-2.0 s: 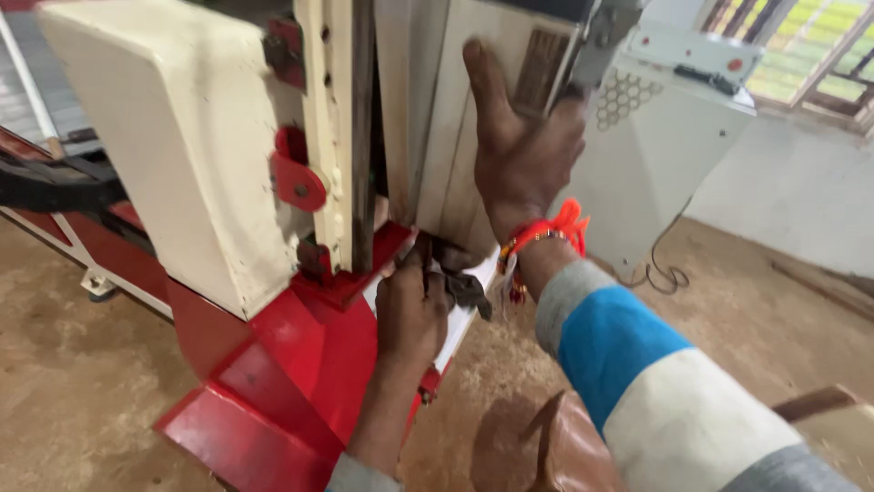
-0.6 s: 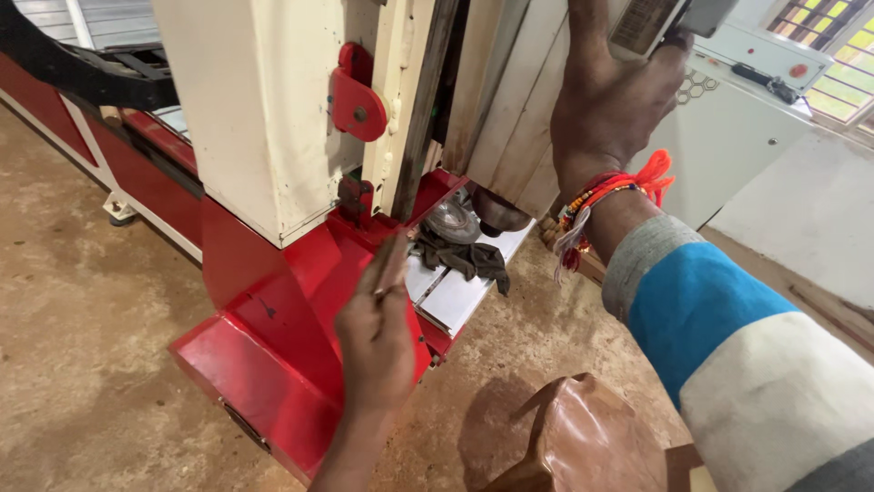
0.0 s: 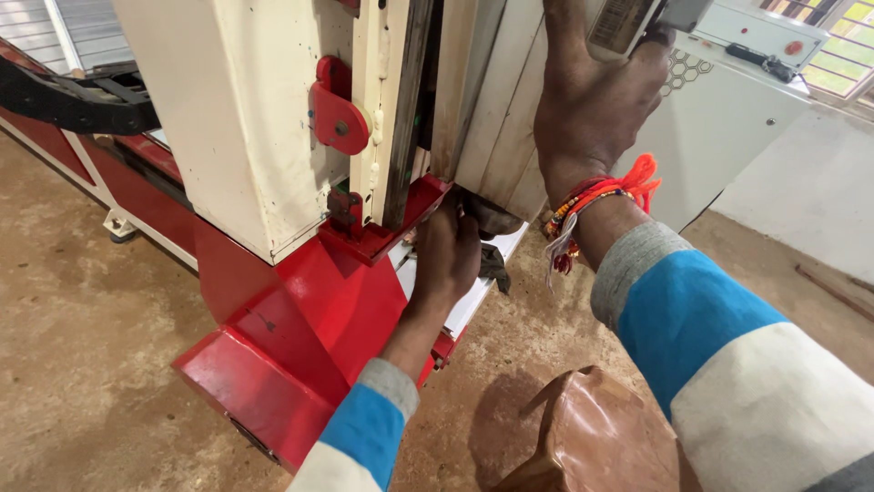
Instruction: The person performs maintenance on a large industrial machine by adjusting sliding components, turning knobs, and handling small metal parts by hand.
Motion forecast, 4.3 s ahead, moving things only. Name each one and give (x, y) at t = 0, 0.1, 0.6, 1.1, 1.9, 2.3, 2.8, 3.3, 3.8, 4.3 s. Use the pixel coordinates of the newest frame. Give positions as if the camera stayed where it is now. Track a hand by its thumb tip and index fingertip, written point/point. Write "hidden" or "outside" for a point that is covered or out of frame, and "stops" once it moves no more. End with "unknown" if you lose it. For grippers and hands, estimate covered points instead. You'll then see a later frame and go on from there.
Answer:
left hand: (468, 214)/(473, 200) (466, 214)/(473, 206) (475, 237)/(473, 195) (494, 228)/(482, 220) (501, 203)/(484, 188) (475, 207)/(468, 177) (461, 230)/(466, 213) (475, 210)/(478, 195) (463, 219)/(468, 197) (459, 222)/(465, 200)
right hand: outside/(617, 10) outside/(623, 1) outside/(617, 15) outside/(599, 19) (526, 27)/(593, 15) (522, 44)/(575, 38) (522, 33)/(577, 36) (540, 44)/(581, 43) (531, 42)/(586, 25) (496, 55)/(552, 25)

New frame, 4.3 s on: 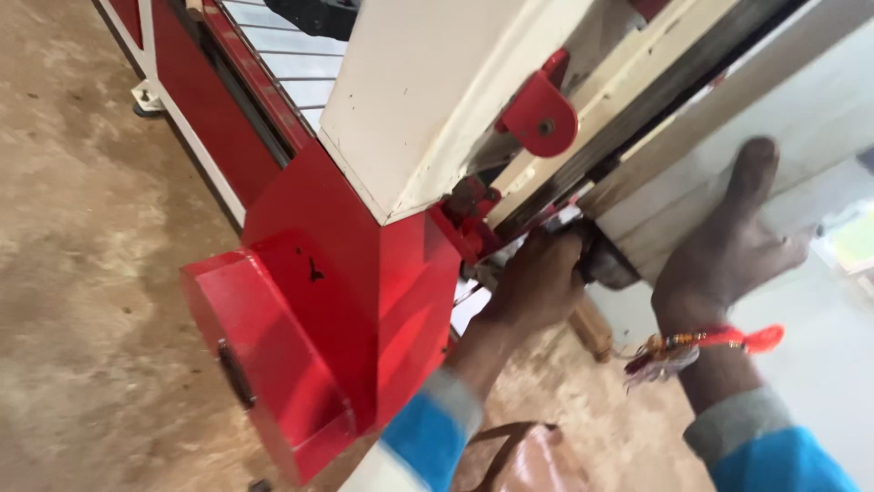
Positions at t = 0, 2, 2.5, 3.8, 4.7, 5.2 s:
left hand: (571, 266)/(585, 248) (631, 306)/(626, 266) (621, 271)/(601, 223) (630, 265)/(624, 244) (659, 266)/(622, 222) (597, 250)/(581, 200)
right hand: (756, 147)/(793, 137) (715, 113)/(703, 106) (742, 123)/(727, 116) (757, 108)/(795, 96) (778, 103)/(813, 110) (773, 112)/(809, 109)

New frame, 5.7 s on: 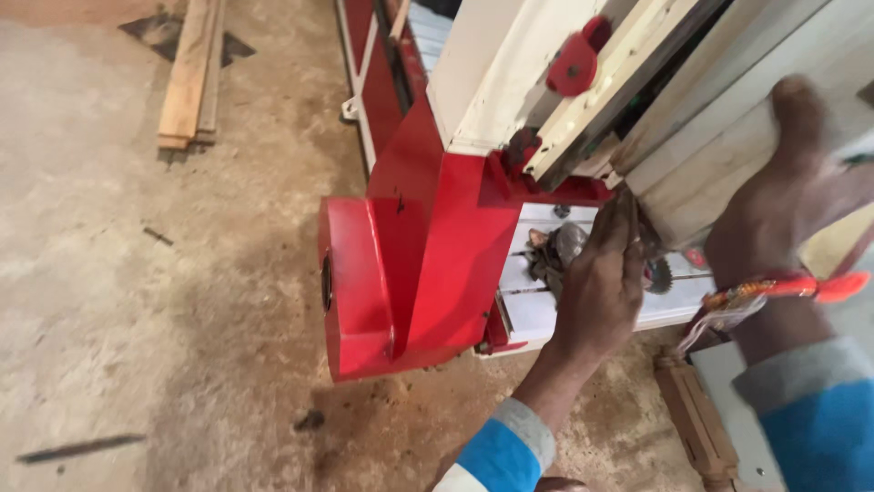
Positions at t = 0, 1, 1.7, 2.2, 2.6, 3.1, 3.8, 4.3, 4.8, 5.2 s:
worn brown sandpaper piece: (628, 219) (624, 216) (605, 192) (603, 203) (599, 194) (608, 209) (614, 215) (612, 207) (622, 233) (610, 202)
left hand: (633, 241)/(623, 193) (628, 262)/(622, 196) (616, 229)/(612, 185) (606, 228)/(597, 177) (607, 228)/(609, 192) (620, 247)/(597, 185) (638, 289)/(612, 213) (646, 287)/(618, 225) (641, 294)/(613, 213) (628, 261)/(602, 197)
right hand: (782, 100)/(848, 101) (792, 95)/(858, 96) (770, 106)/(839, 102) (772, 103)/outside (774, 105)/(864, 117) (762, 103)/(802, 82) (775, 102)/(858, 114) (772, 100)/outside (768, 108)/(865, 112) (771, 112)/outside

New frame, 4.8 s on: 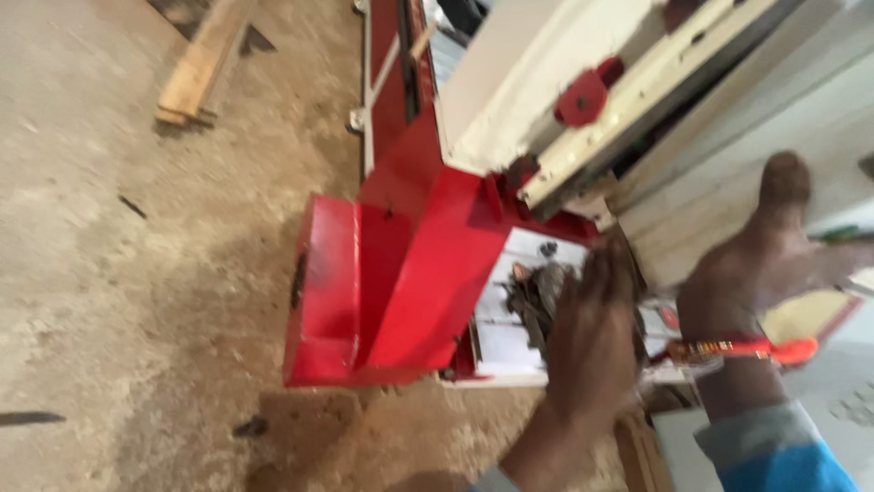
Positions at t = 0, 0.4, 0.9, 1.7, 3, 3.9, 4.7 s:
worn brown sandpaper piece: (619, 253) (612, 223) (606, 215) (602, 213) hidden (593, 200) (595, 210)
left hand: (625, 318)/(614, 231) (618, 285)/(606, 217) (606, 259)/(610, 194) (625, 272)/(608, 187) (590, 262)/(602, 219) (593, 270)/(599, 204) (604, 290)/(597, 193)
right hand: (782, 158)/(871, 184) (783, 165)/outside (780, 145)/(862, 171) (763, 125)/(758, 113) (775, 153)/(854, 198) (779, 154)/(867, 216) (761, 152)/outside

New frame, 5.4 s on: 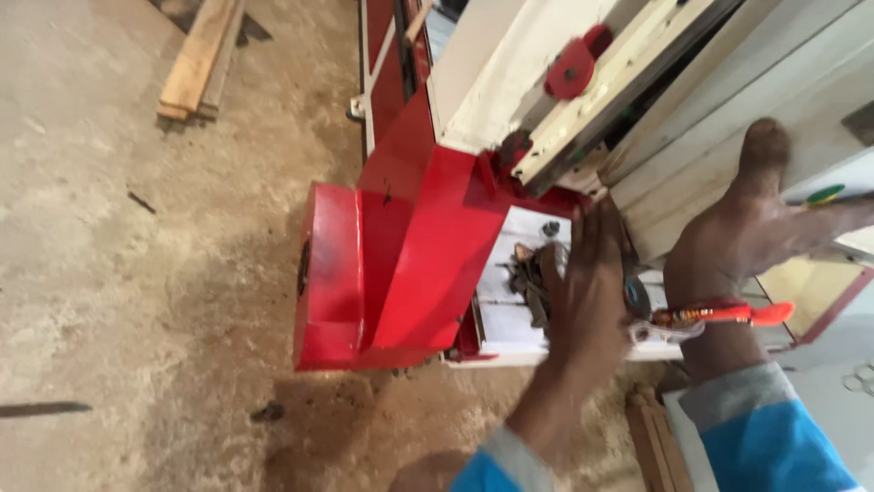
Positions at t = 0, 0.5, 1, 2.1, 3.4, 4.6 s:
left hand: (638, 327)/(602, 216) (614, 278)/(607, 205) (607, 302)/(611, 204) (588, 231)/(604, 191) (610, 263)/(594, 202) (620, 242)/(623, 168)
right hand: (759, 157)/outside (770, 143)/outside (775, 150)/outside (764, 160)/outside (770, 138)/outside (771, 140)/outside

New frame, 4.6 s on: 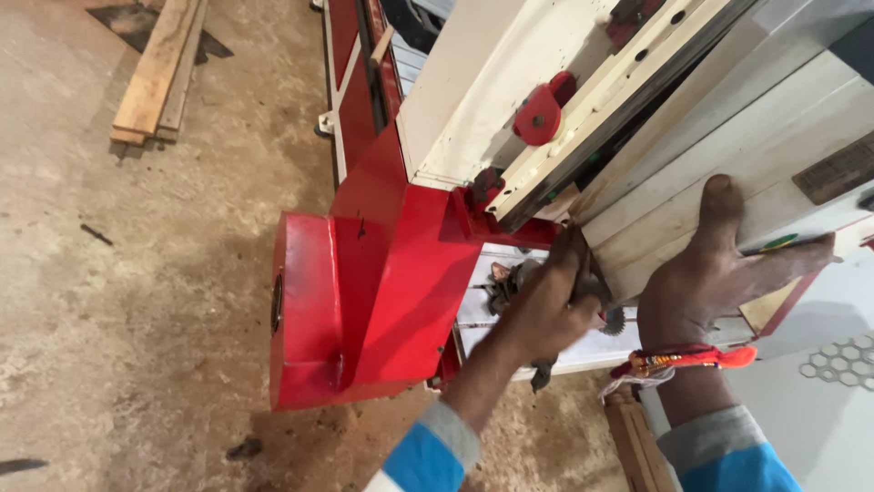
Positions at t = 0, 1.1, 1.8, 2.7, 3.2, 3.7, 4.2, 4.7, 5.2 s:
worn brown sandpaper piece: (576, 253) (577, 247) (590, 262) (512, 386) (408, 330) (438, 237) (515, 161) (500, 201) (461, 268)
left hand: (594, 280)/(593, 208) (602, 303)/(579, 228) (601, 305)/(576, 228) (505, 378)/(526, 370) (398, 322)/(396, 325) (417, 223)/(431, 232) (488, 145)/(496, 158) (472, 157)/(478, 162) (661, 184)/(714, 233)
right hand: (725, 188)/(829, 199) (727, 177)/(834, 196) (732, 168)/(849, 194) (728, 163)/(846, 203) (696, 186)/(796, 217) (708, 152)/(794, 173) (705, 186)/(737, 223) (502, 217)/(504, 221) (469, 263)/(489, 286)

